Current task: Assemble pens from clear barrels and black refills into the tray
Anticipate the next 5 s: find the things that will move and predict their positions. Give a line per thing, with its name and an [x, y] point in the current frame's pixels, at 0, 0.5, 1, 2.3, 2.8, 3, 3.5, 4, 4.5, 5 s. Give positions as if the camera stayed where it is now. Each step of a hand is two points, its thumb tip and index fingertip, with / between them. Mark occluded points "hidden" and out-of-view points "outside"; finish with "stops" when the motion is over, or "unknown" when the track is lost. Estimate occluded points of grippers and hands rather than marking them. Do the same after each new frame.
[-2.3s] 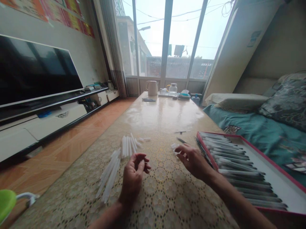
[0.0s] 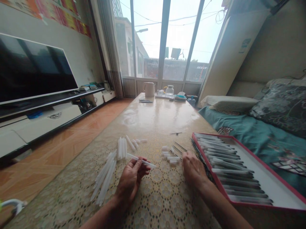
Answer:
clear pen barrel: [142, 161] [135, 159] [138, 159] [140, 159] stops
black pen refill: hidden [167, 160] [160, 162] hidden hidden hidden hidden hidden hidden hidden
assembled pen: hidden hidden hidden hidden [208, 164] [214, 174] [233, 173] stops
bunch of black refills: [203, 162] [203, 162] [203, 162] [203, 162] [203, 162] [203, 162] [203, 162] [190, 152] [183, 149] [175, 149]
left hand: [144, 158]/[145, 160] [138, 158]/[139, 158] [138, 157]/[140, 158] [142, 160]/[142, 158] stops
right hand: [185, 161]/[183, 161] [177, 164]/[177, 167] [174, 167]/[174, 171] [180, 153]/[188, 147] [202, 159]/[202, 153] [218, 181]/[219, 176] [234, 172]/[230, 167] [181, 152]/[188, 149] [181, 154]/[187, 149] [170, 159]/[179, 150]

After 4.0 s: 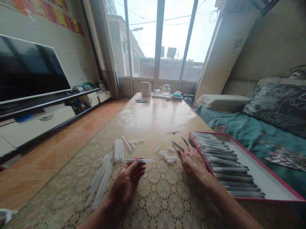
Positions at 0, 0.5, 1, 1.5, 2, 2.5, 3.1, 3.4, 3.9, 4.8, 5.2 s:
clear pen barrel: [138, 160] [139, 161] [138, 161] [138, 161] [141, 162] [142, 163] [144, 164] [144, 164] [145, 164] stops
bunch of black refills: [187, 151] [181, 148] [173, 149] [169, 150] stops
black pen end plug: hidden hidden hidden hidden [167, 164] [160, 168] [160, 167] [161, 167] hidden hidden hidden
left hand: [140, 162]/[140, 159] [141, 162]/[141, 160] [141, 162]/[141, 160] [140, 161]/[141, 160] [143, 162]/[143, 162] [146, 162]/[145, 162] [146, 164]/[146, 163] [147, 164]/[148, 164] [147, 164]/[149, 164] [149, 165]/[150, 163] [150, 166]/[152, 163]
right hand: [178, 152]/[185, 148] [178, 153]/[184, 148] [167, 159]/[176, 149] [194, 164]/[187, 162] [168, 165]/[170, 167] [163, 170]/[163, 172] [160, 169]/[162, 168] [160, 168]/[162, 173] [161, 168]/[161, 175] [162, 165]/[162, 172] [164, 163]/[163, 170]

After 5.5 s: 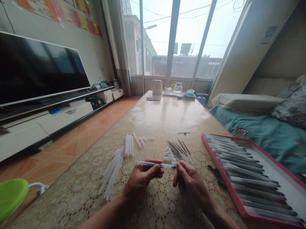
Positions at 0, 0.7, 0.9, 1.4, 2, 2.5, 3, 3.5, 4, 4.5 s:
clear pen barrel: [157, 165] [182, 162] [180, 159] [173, 160] [172, 163] [169, 165] [168, 167] [171, 174] [227, 140] [224, 139]
clear pen cap: hidden hidden [166, 153] [153, 156] [152, 161] [154, 162] [156, 164] [162, 171] hidden hidden
left hand: [159, 167]/[162, 163] [166, 166]/[172, 162] [166, 163]/[171, 161] [154, 155]/[155, 153] [156, 163]/[155, 163] [156, 163]/[157, 162] [158, 166]/[160, 165] [161, 173]/[165, 171] [157, 158]/[154, 150] [155, 156]/[154, 153]
right hand: [175, 164]/[174, 173] [188, 158]/[185, 159] [187, 158]/[184, 158] [178, 166]/[175, 165] [178, 167]/[173, 165] [177, 168]/[172, 166] [174, 171]/[172, 172] [174, 175]/[175, 186] [222, 144]/[218, 142] [226, 143]/[222, 141]

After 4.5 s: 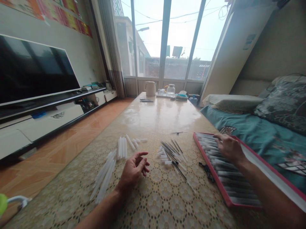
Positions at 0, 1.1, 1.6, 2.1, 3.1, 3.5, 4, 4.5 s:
clear pen barrel: [131, 142] [130, 144] [138, 158] [139, 156] [133, 155] [136, 155] [136, 155] [138, 157]
left hand: [149, 157]/[148, 154] [118, 149]/[116, 147] [146, 158]/[147, 158] [144, 154]/[143, 156] [136, 152]/[137, 154] [139, 154]/[138, 153] [139, 157]/[140, 155] [143, 157]/[143, 156]
right hand: [215, 140]/[211, 139] [136, 149]/[137, 148] [171, 154]/[170, 156] [184, 152]/[184, 154] [170, 159]/[166, 159] [172, 158]/[170, 159] [175, 155]/[174, 158] [175, 161]/[173, 161]

